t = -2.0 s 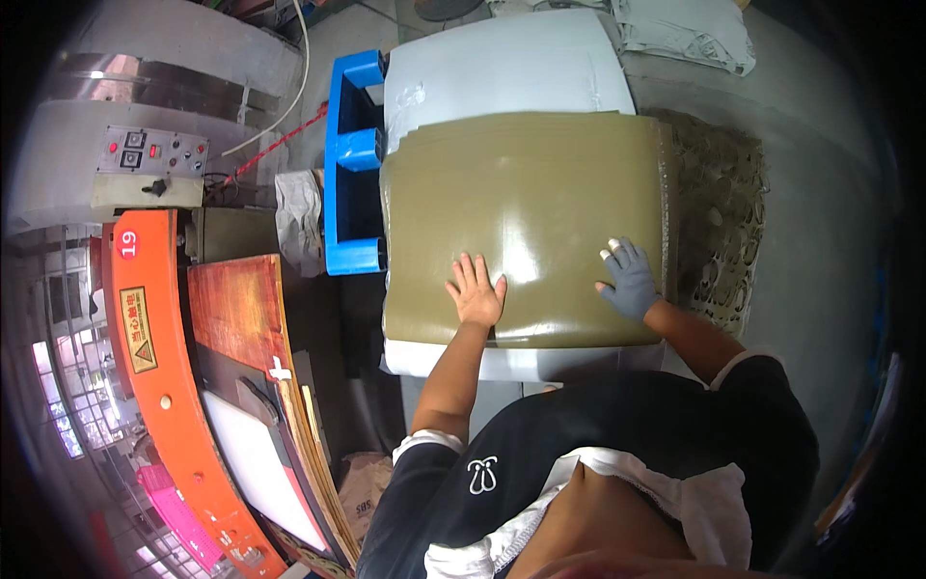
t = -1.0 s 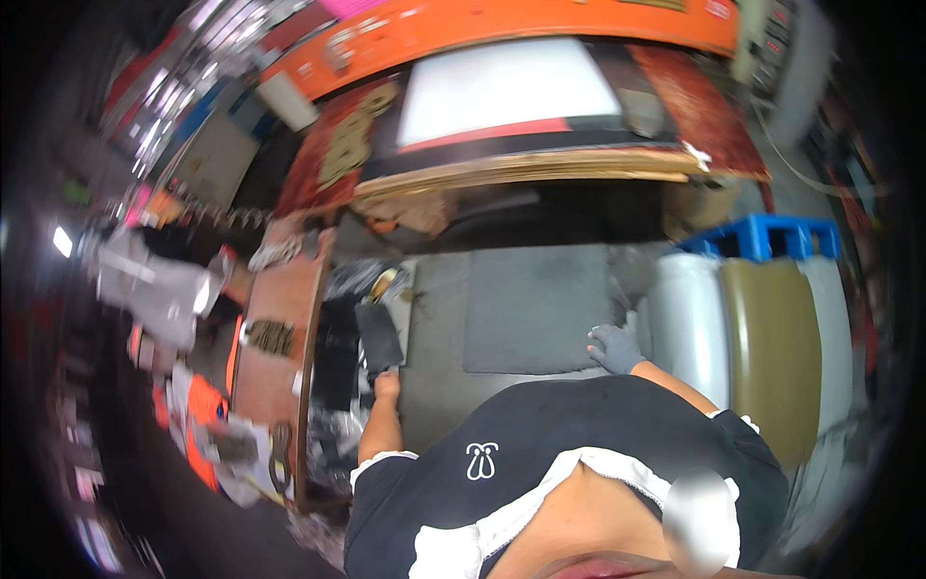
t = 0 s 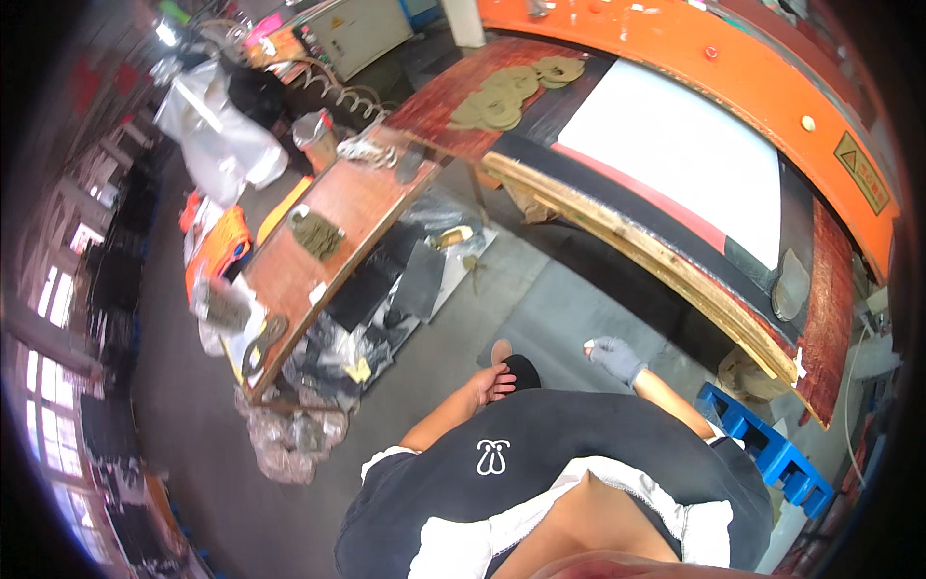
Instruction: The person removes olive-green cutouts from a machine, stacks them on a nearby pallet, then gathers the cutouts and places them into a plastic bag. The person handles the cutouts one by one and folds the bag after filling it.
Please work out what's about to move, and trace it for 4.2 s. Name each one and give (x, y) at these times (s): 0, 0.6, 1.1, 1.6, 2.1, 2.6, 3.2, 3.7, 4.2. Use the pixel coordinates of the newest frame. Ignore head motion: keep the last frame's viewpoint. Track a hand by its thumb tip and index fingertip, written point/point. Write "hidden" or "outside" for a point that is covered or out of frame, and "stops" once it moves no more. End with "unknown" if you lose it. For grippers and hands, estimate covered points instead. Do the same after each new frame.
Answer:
stack of olive-green cutouts: (483, 111) (483, 111) (483, 111) (472, 110) (455, 131) (423, 134) (387, 181) (399, 164) (370, 163)
left hand: (502, 366)/(510, 371) (475, 132)/(478, 126) (481, 135)/(481, 124) (471, 155)/(467, 149) (431, 151)/(453, 153) (431, 126)/(419, 123) (384, 175)/(379, 173) (405, 142)/(398, 137) (364, 146)/(365, 139)
right hand: (588, 357)/(584, 356) (512, 136)/(512, 134) (513, 123)/(512, 119) (489, 120)/(487, 106) (454, 149)/(444, 129) (408, 104)/(407, 98) (363, 161)/(356, 151) (389, 130)/(381, 124) (358, 135)/(357, 128)

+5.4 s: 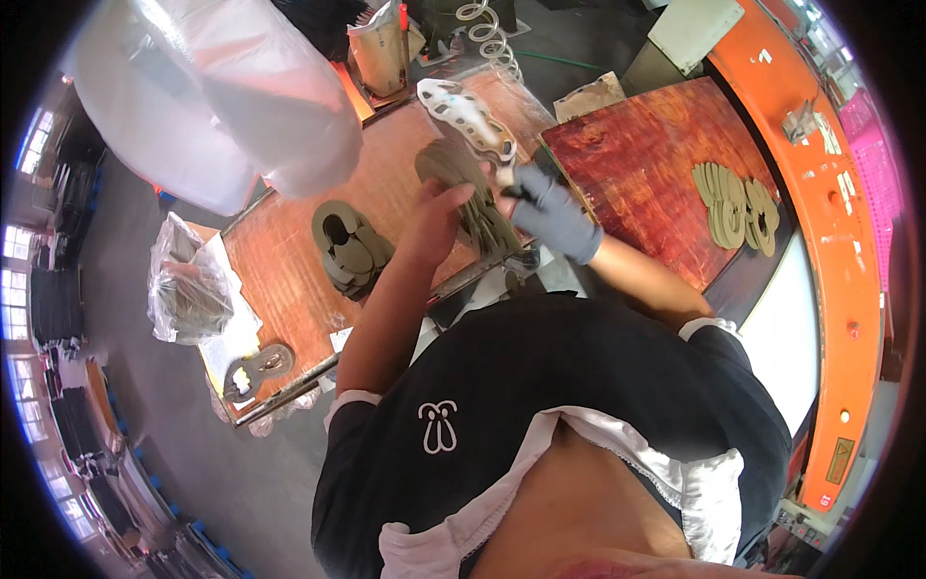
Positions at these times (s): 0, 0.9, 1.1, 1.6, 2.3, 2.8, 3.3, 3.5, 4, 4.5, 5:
stack of olive-green cutouts: (467, 195) (478, 175) (480, 166) (486, 175) (484, 182) (482, 182) (477, 186) (485, 179) (476, 189) (493, 197) (500, 201)
left hand: (469, 190)/(483, 169) (454, 159)/(469, 138) (457, 153)/(470, 131) (457, 161)/(477, 136) (456, 168)/(470, 138) (455, 172)/(462, 141) (464, 166)/(471, 148) (472, 163)/(480, 151) (442, 157)/(467, 146) (459, 162)/(491, 151) (479, 179)/(502, 165)
right hand: (501, 205)/(493, 180) (530, 195)/(533, 183) (529, 203)/(530, 189) (523, 229)/(529, 216) (526, 239)/(531, 223) (529, 230)/(534, 222) (543, 217)/(550, 184) (509, 210)/(516, 175) (513, 233)/(514, 191) (517, 227)/(515, 192) (520, 219)/(523, 200)

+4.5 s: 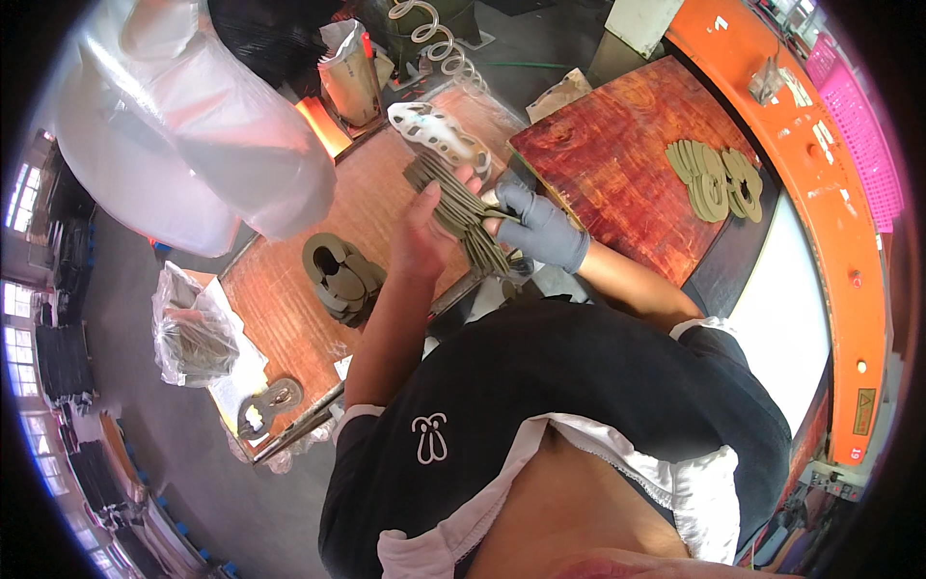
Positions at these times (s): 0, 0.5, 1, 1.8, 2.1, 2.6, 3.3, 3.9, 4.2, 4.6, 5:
stack of olive-green cutouts: (463, 211) (470, 214) (473, 197) (467, 211) (459, 206) (448, 200) (443, 198) (447, 216) (454, 223) stops
left hand: (425, 182)/(455, 167) (446, 196)/(468, 179) (437, 199)/(455, 185) (450, 198)/(470, 183) (436, 195)/(447, 178) (418, 190)/(425, 170) (414, 190)/(419, 174) (422, 195)/(430, 180) (428, 197)/(434, 185) (433, 198)/(441, 186) (448, 200)/(448, 186)
right hand: (489, 236)/(483, 203) (492, 228)/(493, 209) (514, 196)/(509, 184) (486, 240)/(482, 213) (493, 232)/(494, 206) (494, 227)/(501, 205) (494, 234)/(490, 223) (489, 231)/(495, 207) (500, 221)/(504, 205) (510, 214)/(514, 206) (513, 208)/(517, 198)

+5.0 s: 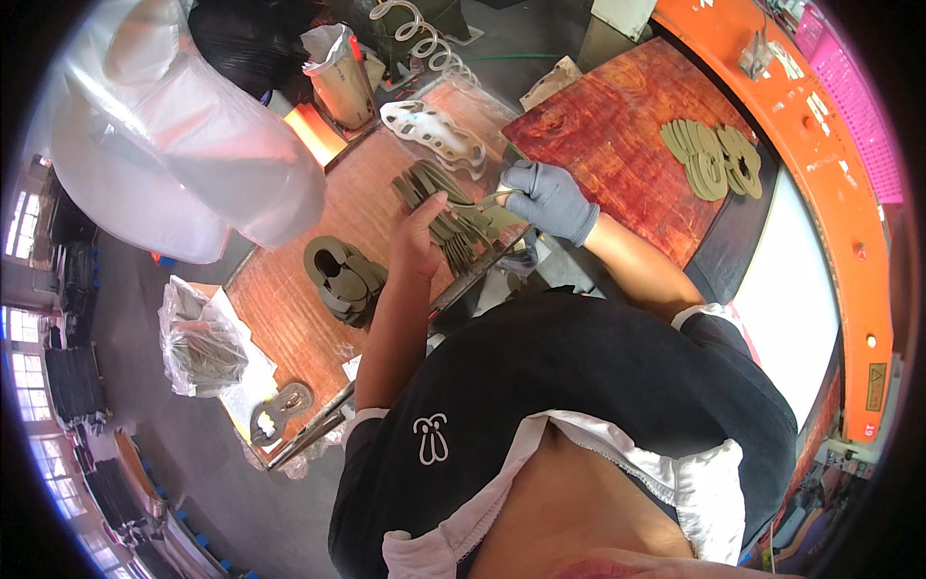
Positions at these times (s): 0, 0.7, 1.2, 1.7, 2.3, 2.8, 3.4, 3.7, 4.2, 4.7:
stack of olive-green cutouts: (449, 216) (445, 216) (465, 202) (433, 246) (417, 267) (387, 297) (380, 244) (388, 287) (358, 287) (391, 267)
left hand: (438, 196)/(437, 183) (434, 196)/(432, 183) (493, 231)/(486, 201) (485, 250)/(470, 220) (488, 270)/(472, 240) (414, 305)/(438, 273) (399, 229)/(384, 195) (399, 266)/(414, 256) (375, 280)/(383, 265) (393, 264)/(402, 253)
right hand: (504, 200)/(507, 190) (491, 241)/(497, 232) (483, 212)/(477, 200) (468, 230)/(467, 208) (457, 250)/(451, 208) (447, 262)/(421, 227) (393, 165)/(373, 159) (394, 212)/(389, 224) (399, 264)/(375, 221) (440, 256)/(432, 215)

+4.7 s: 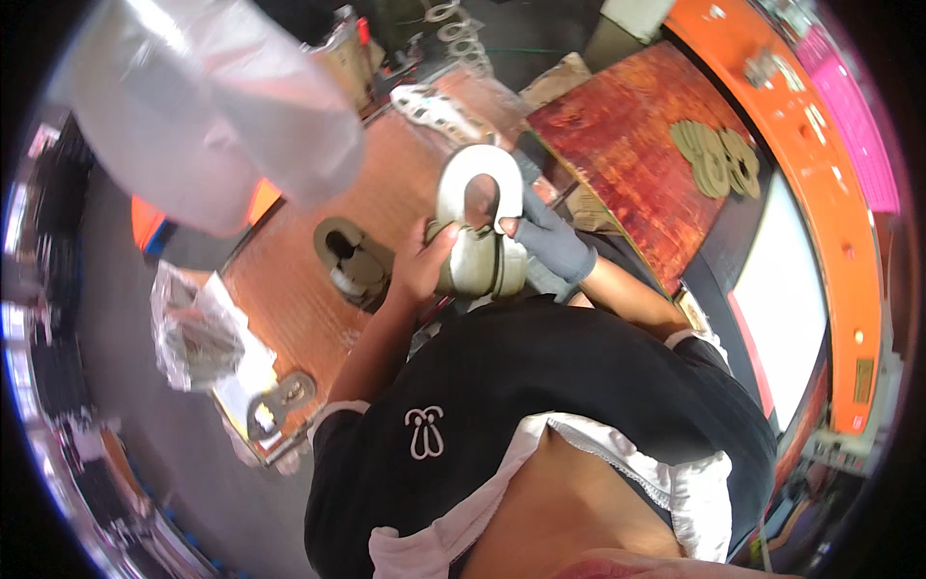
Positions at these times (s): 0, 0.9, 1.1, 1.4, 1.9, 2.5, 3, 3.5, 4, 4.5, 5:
stack of olive-green cutouts: (479, 224) (352, 250) (356, 247) (356, 217) stops
stack of olive-green cutouts: (702, 156) (702, 156) (702, 156) (702, 156) (728, 143) (654, 169) (591, 141) (621, 142) (603, 146) stops
left hand: (456, 228)/(461, 219) (348, 264)/(337, 258) (349, 269)/(337, 260) (355, 248)/(341, 239) (531, 161)/(516, 130) (608, 195)/(612, 189) (584, 131)/(596, 127) (615, 84)/(635, 89) (623, 113)/(635, 103) (615, 164)/(614, 93) (608, 131)/(598, 72)
right hand: (512, 223)/(500, 183) (354, 224)/(355, 219) (356, 227)/(361, 214) (431, 189)/(440, 171) (713, 155)/(725, 150) (613, 196)/(622, 167) (648, 144)/(648, 120) (647, 127)/(627, 109) (638, 133)/(622, 97) (624, 139)/(613, 95) (636, 97)/(614, 68)

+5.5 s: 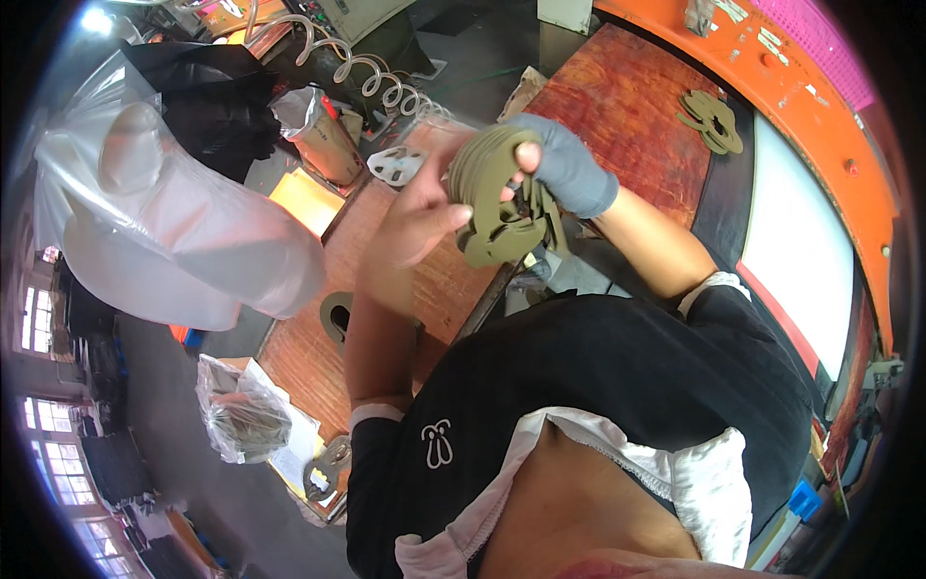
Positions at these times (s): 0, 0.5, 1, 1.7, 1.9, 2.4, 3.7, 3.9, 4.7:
stack of olive-green cutouts: (501, 195) (496, 222) (493, 246) (487, 245) (495, 250) (487, 223) (483, 227) (483, 228) (402, 324)
left hand: (468, 208)/(489, 146) (469, 262)/(495, 210) (457, 277)/(491, 237) (387, 204)/(417, 184) (392, 202)/(416, 182) (447, 226)/(469, 208) (461, 240)/(473, 211) (476, 244)/(475, 222) (386, 333)/(385, 324)
right hand: (522, 146)/(497, 158) (539, 145)/(456, 163) (535, 180)/(478, 191) (514, 213)/(486, 220) (517, 201)/(463, 205) (511, 137)/(453, 158) (485, 155)/(455, 169) (472, 162)/(468, 182) (407, 306)/(405, 308)

